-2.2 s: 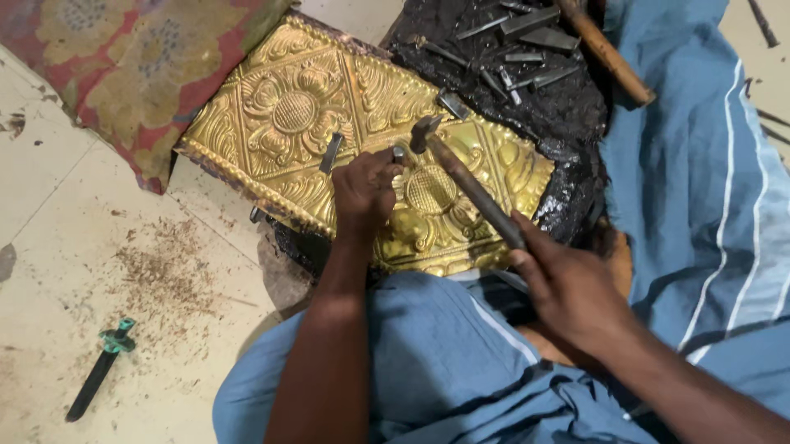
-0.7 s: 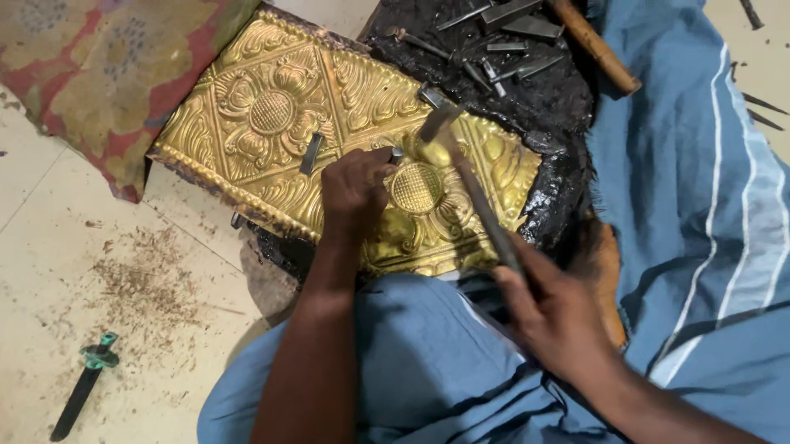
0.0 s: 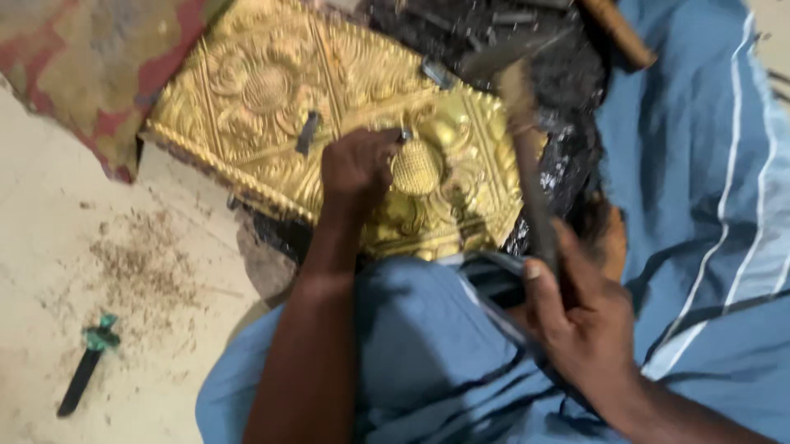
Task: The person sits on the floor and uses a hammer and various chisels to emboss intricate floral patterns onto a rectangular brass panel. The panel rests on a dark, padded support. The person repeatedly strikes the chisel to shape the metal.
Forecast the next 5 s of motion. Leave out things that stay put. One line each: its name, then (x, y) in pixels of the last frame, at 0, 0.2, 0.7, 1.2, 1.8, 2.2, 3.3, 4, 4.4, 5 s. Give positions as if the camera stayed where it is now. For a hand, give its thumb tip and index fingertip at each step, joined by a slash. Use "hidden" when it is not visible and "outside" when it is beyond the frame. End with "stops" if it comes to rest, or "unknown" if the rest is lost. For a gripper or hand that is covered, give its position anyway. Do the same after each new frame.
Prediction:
cross-peen hammer with long dark handle: (531, 179) (483, 198) (476, 208) (482, 217) (602, 131) (537, 147) (466, 199) (508, 187) (527, 216) (472, 230)
dark steel chisel: (402, 137) (404, 149) (406, 145) (411, 154) (365, 148) (371, 138) (384, 142) (402, 135) (407, 139) (411, 146)
left hand: (382, 148)/(391, 149) (387, 141)/(399, 136) (382, 142)/(402, 131) (386, 152)/(401, 144) (371, 150)/(371, 151) (367, 143)/(377, 136) (377, 144)/(378, 141) (382, 138)/(390, 139) (387, 149)/(391, 146) (386, 140)/(403, 140)
right hand: (518, 273)/(529, 233) (513, 274)/(517, 235) (528, 274)/(539, 236) (505, 288)/(509, 251) (543, 191)/(549, 168) (541, 231)/(552, 196) (527, 273)/(542, 214) (501, 289)/(523, 219) (509, 293)/(538, 231) (497, 294)/(514, 237)

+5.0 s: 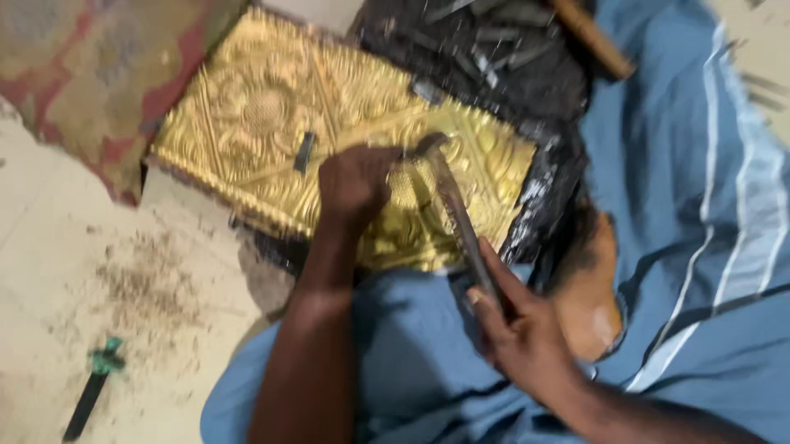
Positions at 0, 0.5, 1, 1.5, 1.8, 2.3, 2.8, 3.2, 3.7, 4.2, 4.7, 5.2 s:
cross-peen hammer with long dark handle: (465, 232) (540, 168) (485, 203) (500, 170) (698, 142) (655, 113) (446, 189) (486, 175) (514, 162) (502, 126) (464, 159) (466, 158)
dark steel chisel: (405, 153) (414, 130) (312, 129) (365, 139) (368, 144) (367, 139) (374, 144) (369, 127) (371, 117) (381, 122) (379, 131) (377, 134)
left hand: (380, 147)/(397, 148) (383, 146)/(400, 144) (323, 134)/(324, 125) (367, 150)/(371, 148) (365, 148)/(371, 145) (369, 149)/(362, 147) (368, 148)/(375, 147) (367, 135)/(360, 129) (381, 134)/(377, 118) (380, 133)/(382, 124) (387, 133)/(383, 132) (378, 130)/(380, 133)
right hand: (491, 293)/(506, 238) (501, 277)/(526, 219) (501, 281)/(510, 228) (530, 253)/(539, 192) (582, 245)/(615, 185) (569, 247)/(590, 182) (483, 262)/(481, 212) (505, 247)/(515, 198) (512, 241)/(517, 221) (524, 201)/(533, 158) (513, 221)/(506, 167) (520, 210)/(509, 161)

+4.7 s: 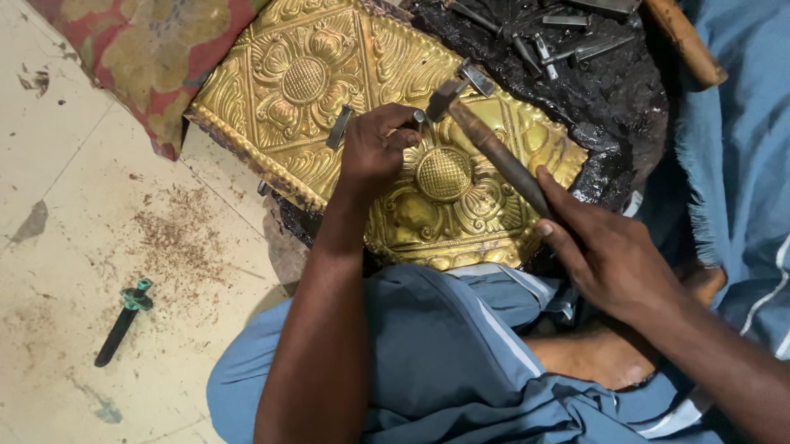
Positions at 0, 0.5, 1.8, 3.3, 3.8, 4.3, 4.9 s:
cross-peen hammer with long dark handle: (506, 163) (509, 164) (519, 175) (622, 179) (518, 243) (518, 222) (518, 222)
dark steel chisel: (417, 120) (414, 124) (428, 136) (374, 103) (436, 136) (441, 133) (449, 136)
left hand: (425, 124)/(421, 120) (415, 122)/(418, 121) (415, 127)/(424, 122) (386, 116)/(395, 112) (430, 120)/(439, 124) (436, 141)/(446, 126) (440, 138)/(448, 135)
right hand: (550, 239)/(552, 178) (560, 230)/(557, 174) (591, 227)/(587, 184) (597, 251)/(575, 226) (505, 280)/(494, 273) (487, 268)/(484, 275) (484, 252)/(479, 273)

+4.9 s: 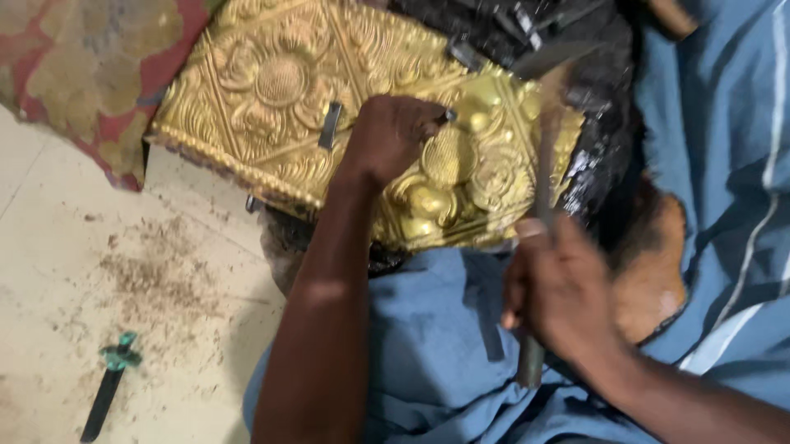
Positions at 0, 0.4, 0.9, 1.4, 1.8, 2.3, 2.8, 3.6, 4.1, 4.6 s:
cross-peen hammer with long dark handle: (544, 185) (590, 177) (566, 197) (525, 225) (536, 212) (532, 185) (518, 173) (596, 148) (505, 202) (537, 194)
dark steel chisel: (446, 117) (449, 113) (455, 122) (452, 143) (388, 74) (423, 105) (422, 105) (432, 104) (435, 125) (422, 96)
left hand: (438, 120)/(443, 117) (424, 97)/(443, 117) (432, 109)/(446, 124) (441, 121)/(447, 132) (394, 87)/(401, 70) (420, 99)/(425, 110) (410, 98)/(426, 106) (425, 116)/(433, 112) (425, 105)/(439, 103) (423, 94)/(422, 106)
right hand: (517, 221)/(512, 242) (514, 239)/(505, 250) (518, 240)/(508, 267) (503, 258)/(495, 271) (520, 261)/(507, 266) (523, 228)/(513, 238) (513, 211)/(512, 225) (531, 223)/(529, 231) (497, 240)/(501, 254) (526, 233)/(522, 249)

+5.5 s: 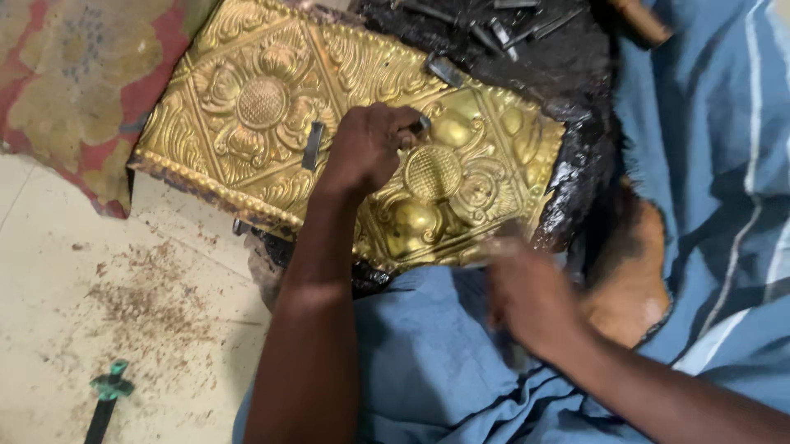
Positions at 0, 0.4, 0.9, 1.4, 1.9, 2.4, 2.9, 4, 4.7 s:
cross-peen hammer with long dark handle: (512, 228) (487, 214) (625, 189) (493, 230) (482, 241) (493, 229) (517, 221) (513, 228) (549, 257)
dark steel chisel: (421, 125) (425, 133) (430, 131) (429, 148) (432, 146) (435, 142) (386, 93) (421, 131) (246, 137)
left hand: (394, 94)/(423, 118) (404, 119)/(427, 132) (412, 135)/(427, 134) (411, 116)/(425, 130) (413, 130)/(427, 138) (418, 141)/(429, 145) (391, 114)/(400, 106) (401, 130)/(416, 132) (264, 147)/(259, 163)
right hand: (492, 249)/(484, 242) (483, 253)/(485, 268) (563, 258)/(543, 255) (492, 270)/(492, 290) (483, 270)/(476, 281) (486, 273)/(480, 293) (499, 262)/(488, 278) (484, 251)/(482, 260) (580, 261)/(553, 281)

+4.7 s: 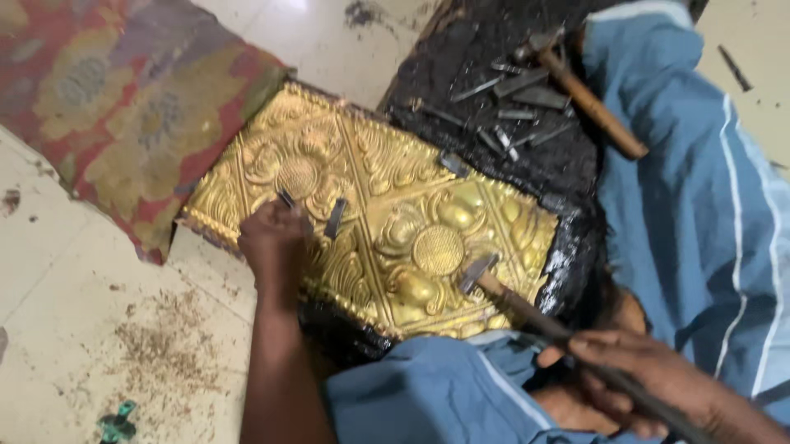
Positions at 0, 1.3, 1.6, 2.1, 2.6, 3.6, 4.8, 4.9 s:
cross-peen hammer with long dark handle: (549, 329) (485, 312) (485, 312) (485, 312) (485, 312) (514, 257) (521, 220) (450, 239)
ball-peen hammer with light brown handle: (586, 99) (576, 83) (594, 62) (566, 80) stops
dark steel chisel: (285, 200) (357, 286) (357, 286) (357, 286) hidden hidden hidden hidden
slim steel punch: (443, 116) (443, 116) (443, 116) (421, 112) (424, 180) (362, 194) (379, 206) (370, 208)
left hand: (298, 209)/(292, 222) (304, 215)/(300, 209) (307, 210)/(304, 206) (317, 210)/(305, 195) (394, 224)/(406, 184) (368, 210)/(373, 205) (370, 213)/(377, 213) (364, 210)/(377, 215)
right hand: (578, 336)/(554, 355) (617, 126)/(626, 99) (614, 103)/(622, 78) (441, 124)/(428, 115) (446, 190)/(450, 189) (526, 322)/(517, 284) (528, 276)/(543, 223) (500, 303)/(486, 249)

